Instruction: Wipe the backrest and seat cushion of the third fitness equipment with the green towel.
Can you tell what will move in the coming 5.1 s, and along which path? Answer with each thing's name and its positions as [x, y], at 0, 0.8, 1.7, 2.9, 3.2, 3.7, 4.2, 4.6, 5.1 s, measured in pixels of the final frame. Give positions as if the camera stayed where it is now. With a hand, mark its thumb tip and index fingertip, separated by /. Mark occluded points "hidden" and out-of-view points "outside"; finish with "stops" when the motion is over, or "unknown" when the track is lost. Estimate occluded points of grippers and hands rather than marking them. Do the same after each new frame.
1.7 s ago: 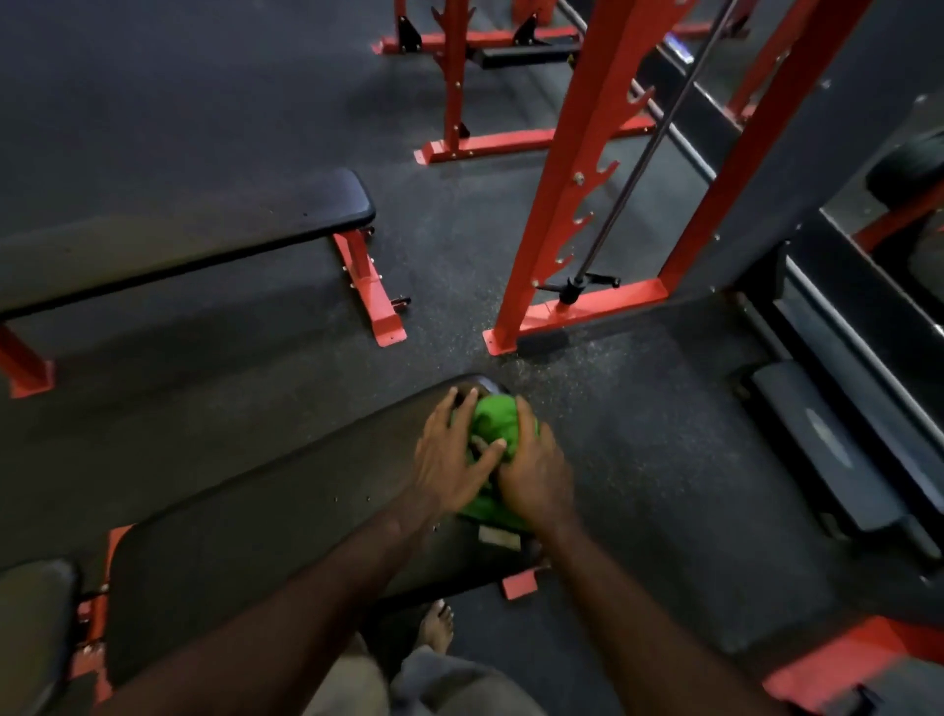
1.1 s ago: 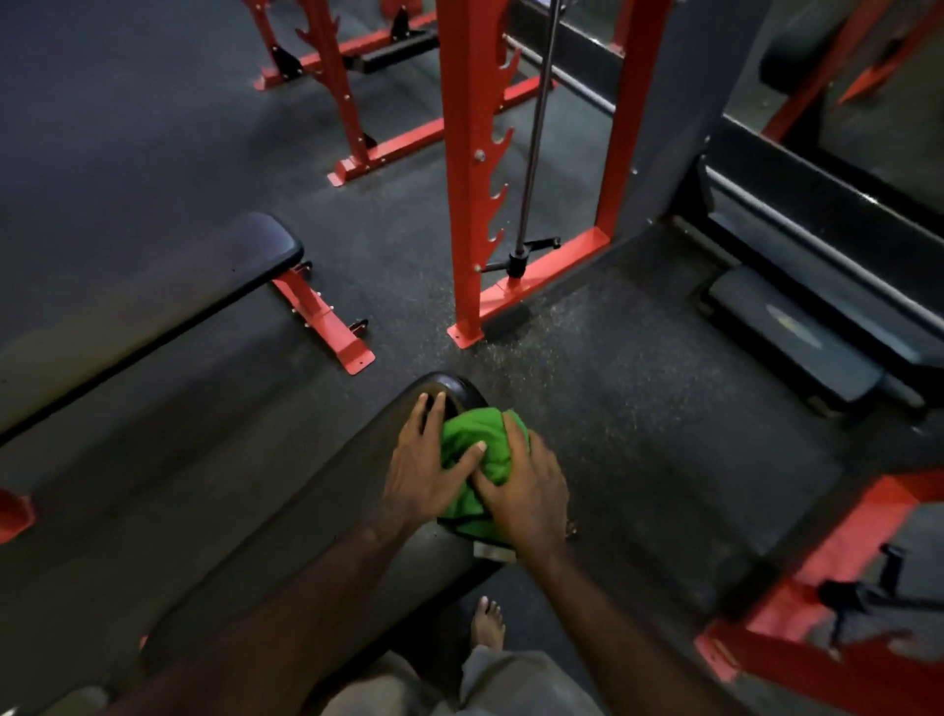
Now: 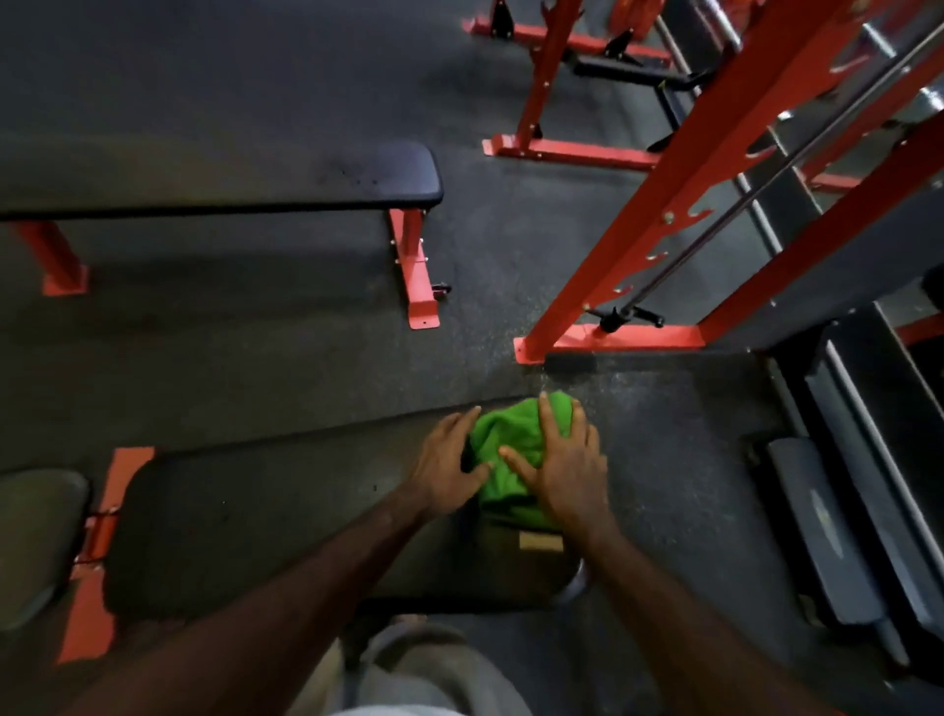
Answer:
green towel: [521, 458] [472, 496] [513, 419] [400, 426] [332, 441] [303, 451] [281, 448] [205, 462] [157, 475]
left hand: [493, 465]/[466, 410] [450, 503]/[430, 458] [454, 481]/[444, 452] [351, 469]/[349, 446] [330, 479]/[322, 458] [284, 482]/[278, 462] [255, 484]/[249, 466] [183, 495]/[175, 480] [144, 509]/[129, 498]
right hand: [503, 447]/[544, 394] [462, 503]/[466, 451] [510, 387]/[523, 386] [373, 404]/[430, 411] [310, 427]/[365, 426] [271, 447]/[331, 421] [247, 432]/[315, 433] [177, 451]/[237, 444] [124, 470]/[183, 450]

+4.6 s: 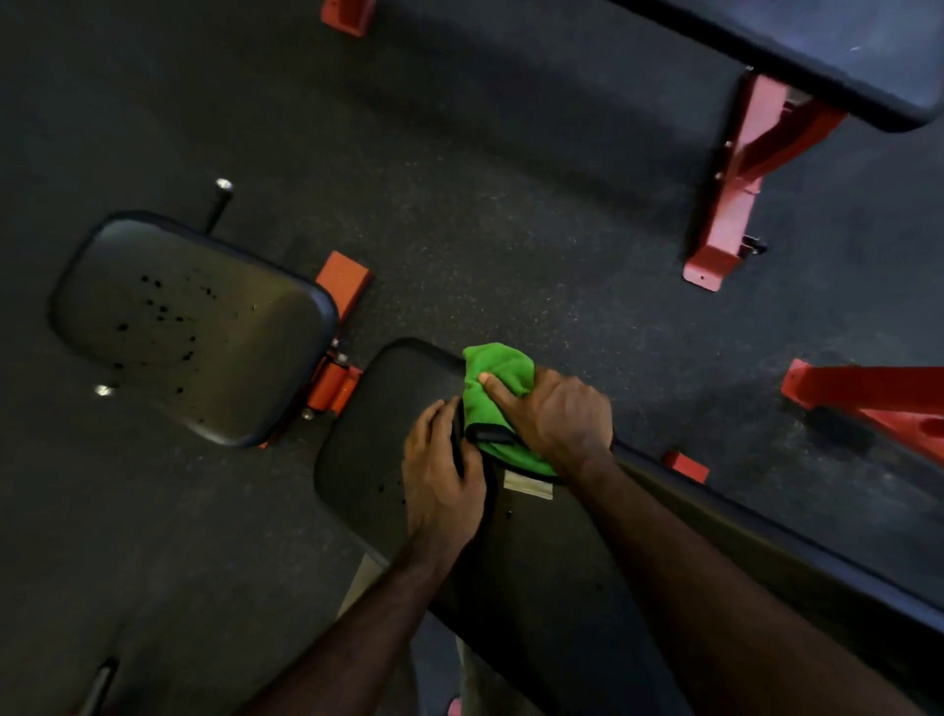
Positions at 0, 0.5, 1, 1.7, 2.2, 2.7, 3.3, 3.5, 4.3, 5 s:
green towel: [501, 406] [424, 370] [399, 363] [592, 447] outside outside outside outside outside outside
left hand: [467, 443]/[454, 404] [398, 408]/[383, 378] [383, 405]/[371, 382] [553, 486]/[548, 442] [871, 665]/[861, 601] outside [800, 620]/[783, 544] [803, 619]/[790, 546] [791, 611]/[776, 542] [808, 635]/[789, 554]
right hand: [484, 380]/[539, 396] [397, 348]/[455, 347] [381, 341]/[416, 325] [589, 423]/[615, 428] outside outside outside outside/[919, 649] outside outside

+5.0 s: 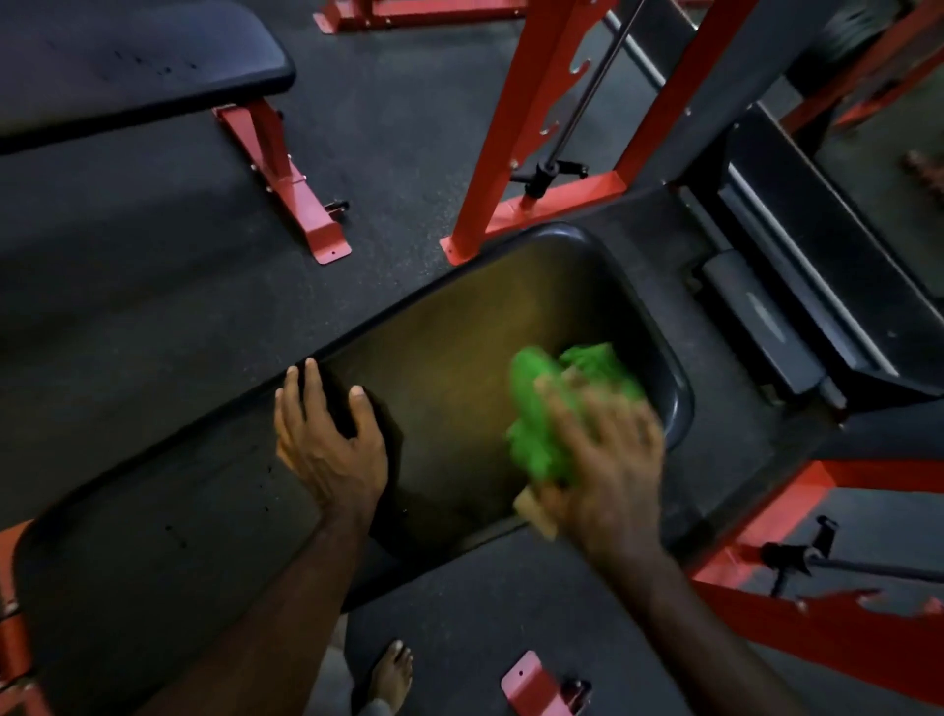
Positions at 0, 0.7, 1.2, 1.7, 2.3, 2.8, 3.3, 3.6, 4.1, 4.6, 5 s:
green towel: [572, 413] [695, 402] [615, 494] [464, 560] [293, 643] [152, 704] [165, 706] [244, 672] [457, 554] [578, 458] [614, 411]
left hand: [356, 391]/[312, 364] [672, 337]/[682, 305] [644, 438]/[683, 375] [535, 503]/[566, 439] [361, 597]/[392, 528] [302, 616]/[332, 542] [260, 631]/[286, 555] [259, 609]/[270, 527] [386, 526]/[396, 454] [493, 456]/[495, 386] [526, 428]/[523, 362]
right hand: [530, 471]/[550, 373] [660, 382]/[738, 380] [589, 462]/[643, 484] [440, 535]/[493, 550] [263, 623]/[319, 621] [144, 676]/[179, 676] [135, 677]/[206, 671] [220, 651]/[290, 644] [424, 525]/[512, 542] [533, 451]/[645, 453] [566, 408]/[682, 388]

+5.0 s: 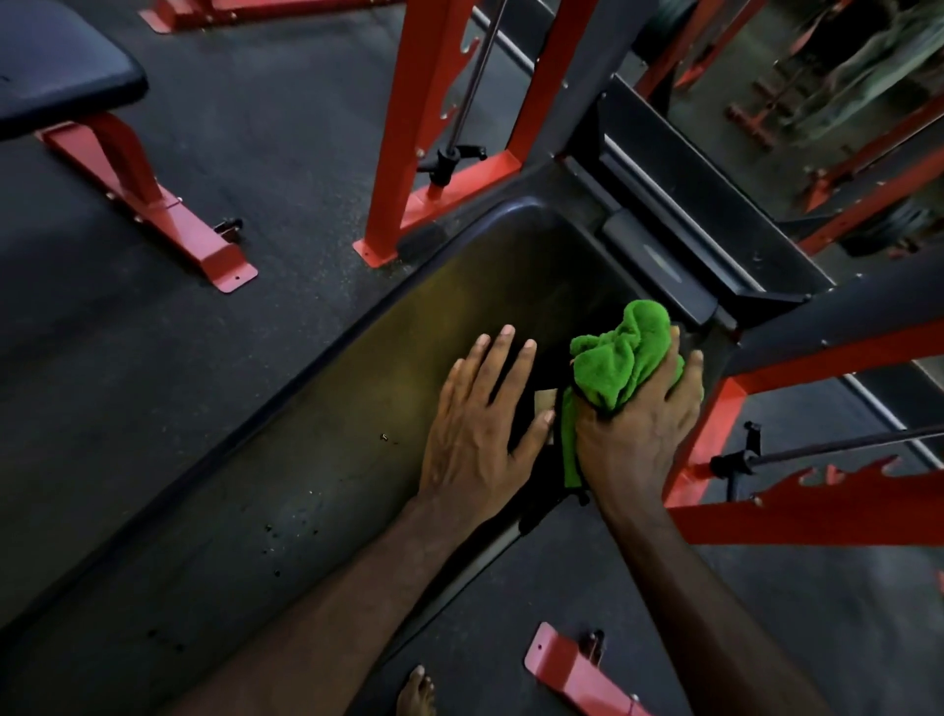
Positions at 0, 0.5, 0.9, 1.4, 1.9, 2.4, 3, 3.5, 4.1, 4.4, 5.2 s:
green towel: [619, 369] [624, 342] [535, 412] [437, 486] [416, 470] [400, 379] [366, 447] [391, 463] [412, 333] [417, 400] [495, 332]
left hand: [544, 407]/[524, 343] [530, 407]/[508, 348] [480, 450]/[457, 400] [360, 519]/[323, 475] [307, 568]/[259, 525] [302, 569]/[258, 523] [306, 561]/[262, 518] [314, 494]/[272, 448] [312, 488]/[270, 446] [313, 489]/[273, 446] [407, 379]/[363, 342]
right hand: [574, 378]/[676, 333] [572, 358]/[663, 299] [489, 470]/[504, 361] [423, 562]/[383, 469] [420, 535]/[372, 445] [379, 448]/[368, 353] [370, 528]/[323, 428] [403, 532]/[347, 446] [387, 393]/[391, 304] [425, 459]/[391, 369] [499, 397]/[468, 296]

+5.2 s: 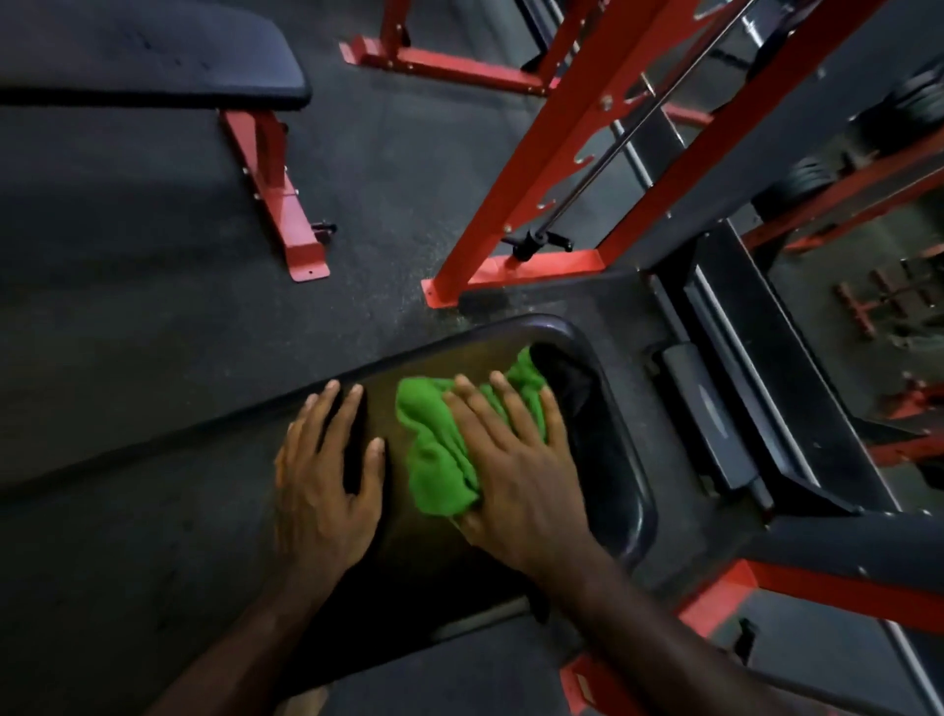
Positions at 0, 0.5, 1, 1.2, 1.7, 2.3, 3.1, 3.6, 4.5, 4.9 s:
green towel: [472, 433] [503, 458] [565, 489] [563, 456] [489, 477] [440, 431] [341, 493] [388, 433] [333, 430] [279, 476]
left hand: [372, 442]/[351, 391] [369, 445]/[350, 391] [370, 445]/[350, 391] [372, 446]/[352, 392] [369, 446]/[352, 393] [286, 457]/[273, 411] [228, 496]/[206, 446] [222, 498]/[207, 444] [167, 517]/[141, 467] [131, 536]/[118, 487]
right hand: [450, 497]/[460, 390] [477, 528]/[487, 419] [510, 546]/[548, 444] [488, 507]/[546, 416] [436, 546]/[471, 435] [401, 497]/[427, 400] [319, 573]/[307, 482] [350, 500]/[358, 410] [312, 497]/[298, 405] [247, 555]/[239, 464]

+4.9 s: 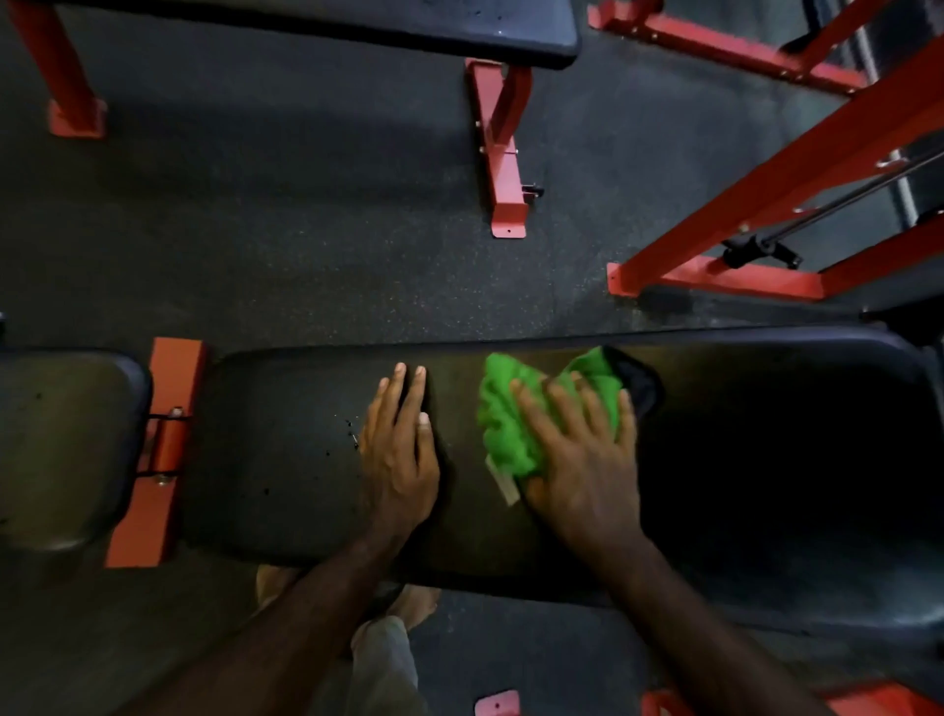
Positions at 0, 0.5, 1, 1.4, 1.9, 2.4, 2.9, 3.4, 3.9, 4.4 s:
green towel: [555, 407] [560, 381] [595, 449] [598, 495] [620, 472] [532, 409] [440, 413] [395, 443] [385, 462] [403, 489]
left hand: [420, 415]/[414, 373] [416, 417]/[415, 374] [450, 449]/[441, 401] [446, 460]/[441, 410] [446, 463]/[441, 411] [441, 465]/[438, 412] [347, 450]/[329, 409] [316, 444]/[292, 403] [299, 466]/[275, 419] [286, 461]/[278, 414]
right hand: [512, 465]/[523, 385] [514, 431]/[530, 355] [545, 505]/[575, 419] [548, 545]/[588, 459] [556, 508]/[612, 431] [476, 468]/[518, 381] [406, 478]/[417, 388] [369, 507]/[370, 423] [373, 531]/[361, 445] [389, 555]/[382, 463]

